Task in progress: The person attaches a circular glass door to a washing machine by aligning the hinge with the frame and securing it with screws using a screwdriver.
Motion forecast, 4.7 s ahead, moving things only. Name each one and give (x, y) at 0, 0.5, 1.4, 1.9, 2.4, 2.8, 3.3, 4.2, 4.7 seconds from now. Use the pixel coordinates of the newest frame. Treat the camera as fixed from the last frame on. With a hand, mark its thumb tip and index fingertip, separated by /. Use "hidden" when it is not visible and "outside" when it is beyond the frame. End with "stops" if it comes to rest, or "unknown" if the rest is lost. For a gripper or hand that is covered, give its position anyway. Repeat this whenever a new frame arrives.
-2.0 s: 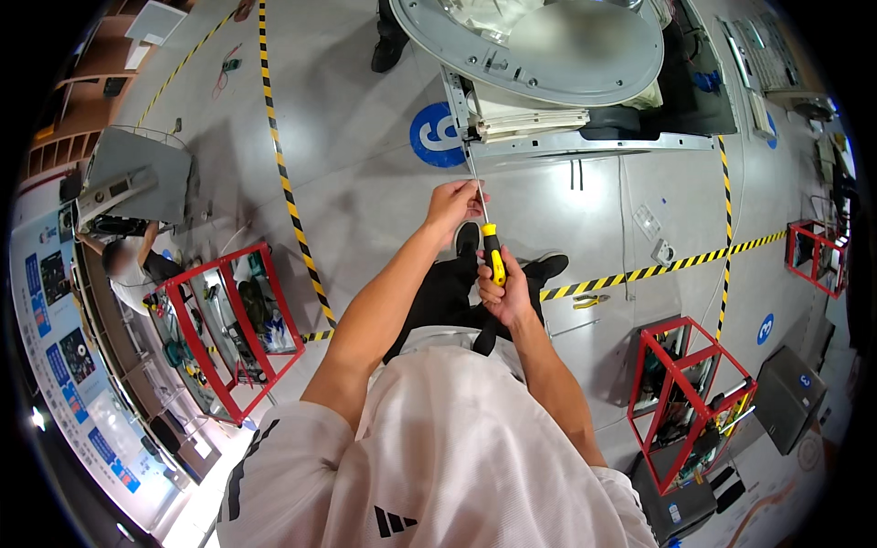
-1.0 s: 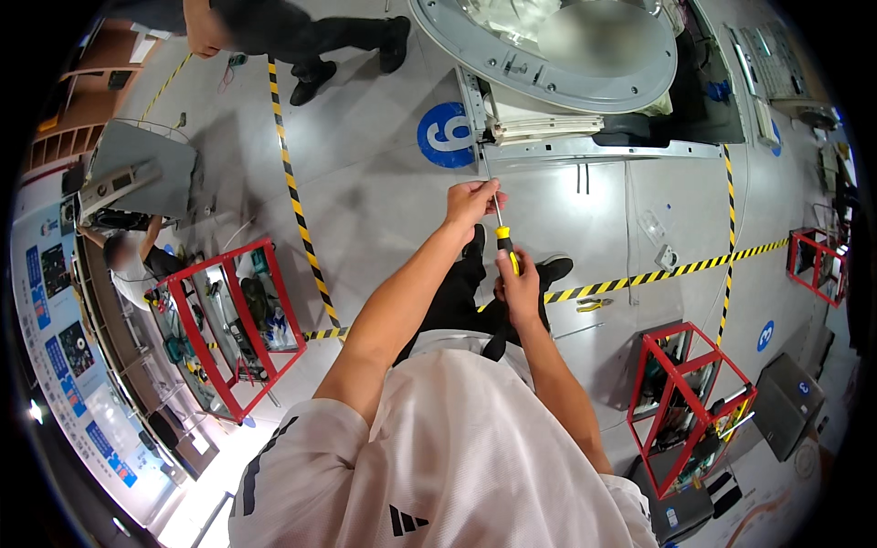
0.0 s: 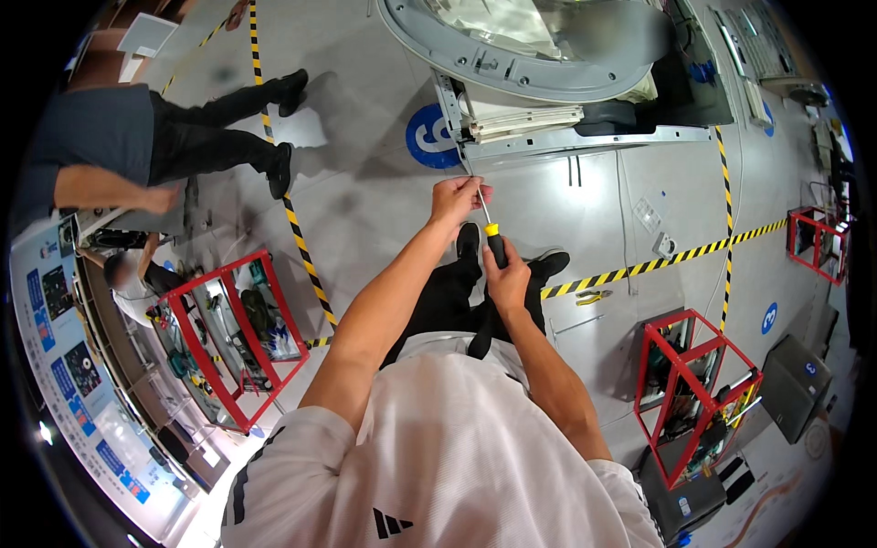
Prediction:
yellow and black screwdriver: (492, 230) (493, 225) (483, 224) (484, 222) (517, 246) (607, 322) (576, 403) (715, 413) (724, 401)
left hand: (481, 178)/(485, 183) (478, 175)/(481, 179) (459, 177)/(458, 183) (368, 264)/(366, 271) (396, 253)/(396, 259) (423, 243)/(421, 252) (516, 255)/(511, 257) (611, 214)/(606, 218) (552, 248)/(542, 246)
right hand: (486, 247)/(500, 240) (489, 245)/(494, 242) (483, 237)/(481, 243) (484, 233)/(479, 245) (520, 259)/(513, 268) (600, 327)/(589, 332) (573, 401)/(561, 406) (713, 409)/(707, 410) (723, 395)/(718, 400)

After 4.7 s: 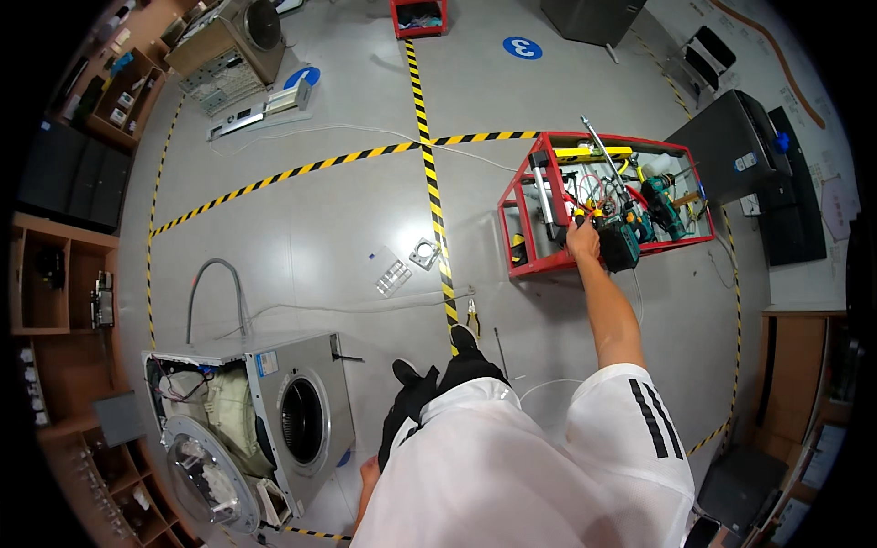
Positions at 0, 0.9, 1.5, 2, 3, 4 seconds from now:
round glass washing machine door: (208, 475) (208, 475) (208, 475) (208, 475) (210, 474) (205, 496)
left hand: (375, 455)/(376, 456) (404, 470)/(410, 470) (415, 516)/(421, 513) (387, 525)/(393, 521) (224, 514)/(230, 507) (200, 529)/(204, 520)
right hand: (567, 223)/(578, 223) (559, 239)/(564, 234) (468, 321)/(476, 310) (299, 363)/(303, 357) (216, 417)/(231, 411) (215, 424)/(230, 420)

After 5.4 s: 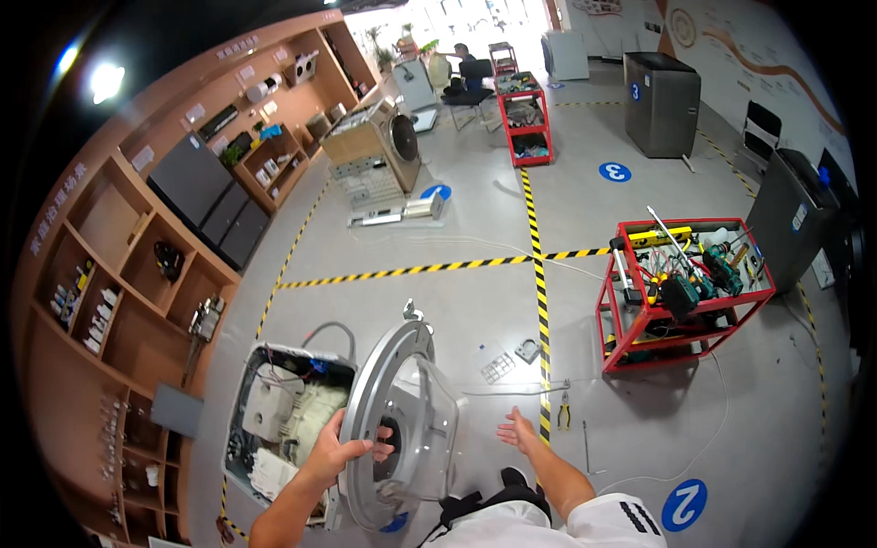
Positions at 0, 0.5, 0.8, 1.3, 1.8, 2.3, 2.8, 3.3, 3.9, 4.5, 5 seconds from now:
round glass washing machine door: (397, 427) (327, 458) (312, 511) (318, 538) outside (340, 542) (355, 515) (351, 508) (350, 505) (349, 503) (363, 494)
left hand: (368, 444)/(370, 412) (371, 528)/(363, 498) outside/(376, 544) outside outside outside outside outside outside/(407, 545) (417, 545)/(411, 542) (425, 540)/(419, 540)
right hand: (514, 408)/(505, 417) (468, 411)/(469, 410) (403, 456)/(407, 450) (396, 502)/(387, 497) (402, 511)/(393, 510) (406, 508)/(405, 503) (387, 504)/(392, 507) (378, 501)/(382, 502) stops

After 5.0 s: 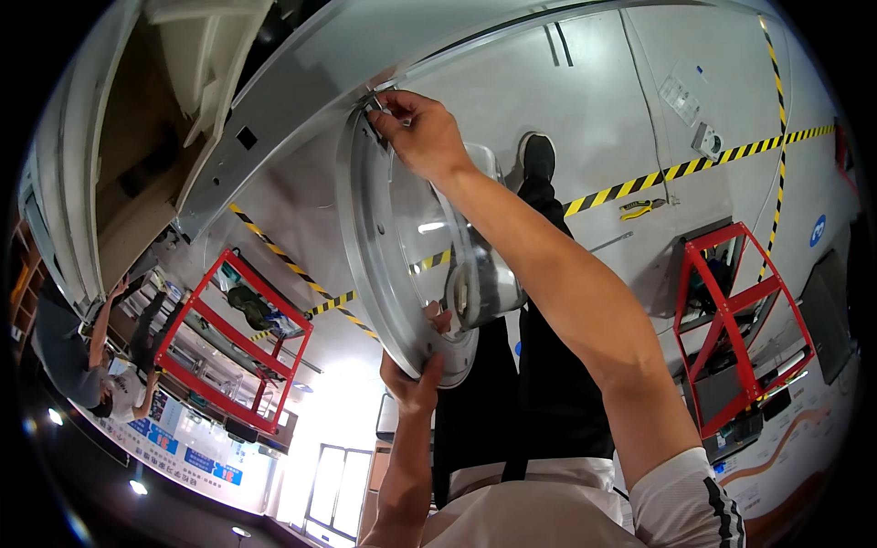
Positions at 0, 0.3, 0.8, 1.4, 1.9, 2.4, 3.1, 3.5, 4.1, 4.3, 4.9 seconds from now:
round glass washing machine door: (425, 240) (432, 237) (439, 236) (446, 240) (438, 244) (419, 248) (414, 245) (412, 238) (400, 239) stops
left hand: (441, 353)/(412, 309) (452, 347)/(428, 306) (453, 337)/(430, 302) (462, 326)/(441, 297) (440, 332)/(422, 303) (400, 325)/(391, 300) (367, 316)/(358, 296) (358, 310)/(352, 294) (342, 308)/(350, 298) stops
right hand: (373, 116)/(382, 101) (432, 114)/(441, 101) (517, 181)/(520, 169) (525, 187)/(513, 175) (531, 215)/(523, 199) (613, 292)/(615, 289) (640, 314)/(633, 312) (666, 317)/(657, 316) (659, 306)/(650, 304) (659, 305)/(649, 304) (653, 301)/(643, 301)

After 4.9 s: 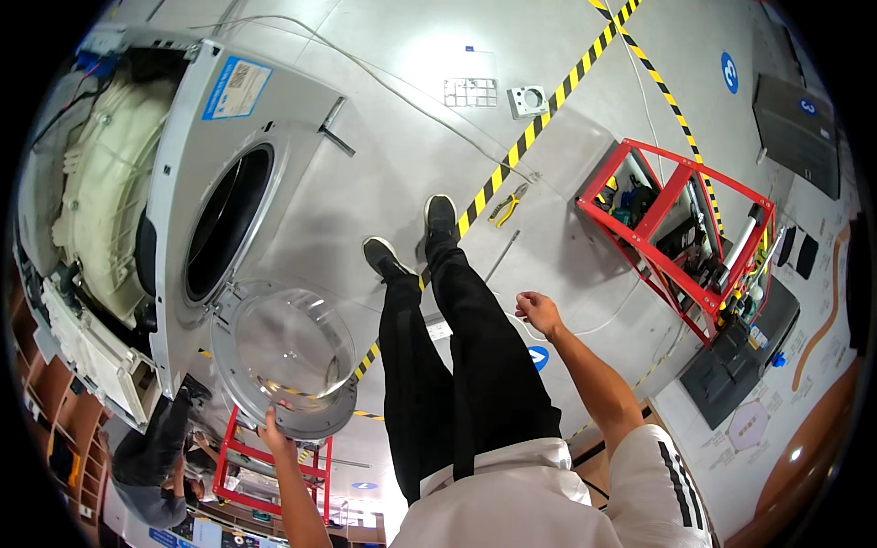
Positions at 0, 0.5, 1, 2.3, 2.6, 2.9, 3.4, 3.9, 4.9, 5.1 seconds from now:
round glass washing machine door: (285, 356) (283, 355) (287, 358) (270, 384) (270, 395) (269, 397) (270, 363) (272, 381) (264, 391) (263, 388)
left hand: (270, 409)/(272, 402) (280, 402)/(283, 398) (280, 409)/(278, 403) (252, 471)/(257, 460) (249, 474)/(251, 465) (249, 477)/(253, 469) (260, 458)/(259, 453) (261, 468)/(256, 460) (241, 465)/(245, 458) (240, 462)/(245, 455)
right hand: (519, 296)/(518, 299) (494, 298)/(495, 297) (504, 275)/(508, 273) (503, 90)/(504, 90) (505, 89)/(507, 89) (503, 90)/(504, 89) (507, 89)/(508, 87) (508, 92)/(507, 91) stops

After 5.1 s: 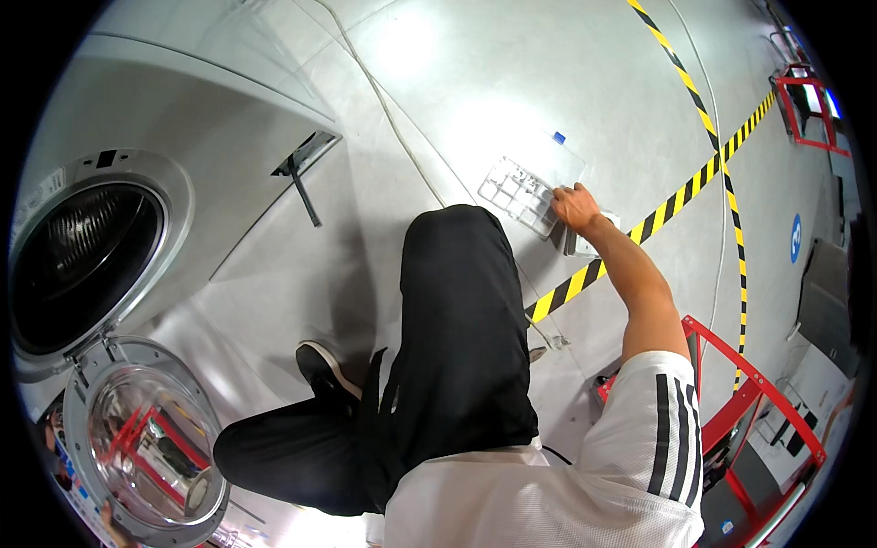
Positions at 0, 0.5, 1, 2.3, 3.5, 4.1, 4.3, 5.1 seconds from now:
round glass washing machine door: (144, 441) (147, 435) (147, 447) (146, 445) (123, 449) stops
small metal screw: hidden hidden hidden hidden (213, 252) (131, 313) (114, 327) (83, 353)
left hand: (100, 500)/(108, 494) (108, 504)/(110, 494) (110, 505)/(116, 498) (114, 503)/(114, 494) (101, 487)/(87, 472) stops
right hand: (562, 208)/(561, 208) (569, 211)/(570, 211) (566, 216)/(568, 216) (567, 213)/(568, 211) (215, 253)/(214, 244) (126, 309)/(129, 308) (109, 324)/(112, 321) (84, 357)/(83, 347)

